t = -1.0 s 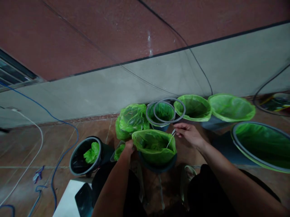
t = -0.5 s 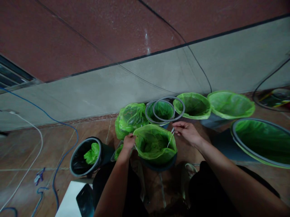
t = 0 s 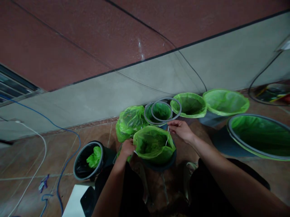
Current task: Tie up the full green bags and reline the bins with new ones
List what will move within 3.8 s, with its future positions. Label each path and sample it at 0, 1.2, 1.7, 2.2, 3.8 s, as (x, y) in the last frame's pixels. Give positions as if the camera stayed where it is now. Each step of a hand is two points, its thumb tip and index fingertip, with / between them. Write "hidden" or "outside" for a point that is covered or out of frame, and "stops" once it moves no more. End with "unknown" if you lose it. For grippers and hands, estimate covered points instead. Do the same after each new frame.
green trash bag with white drawstrings: (154, 145) (158, 148) stops
left hand: (135, 148)/(137, 145) (156, 134)/(158, 136) (159, 138)/(160, 142) (163, 140)/(164, 145) (155, 138)/(154, 141)
right hand: (167, 127)/(167, 125) (154, 124)/(155, 128) (154, 126)/(152, 125) (156, 126)/(157, 123) (165, 132)/(165, 135)

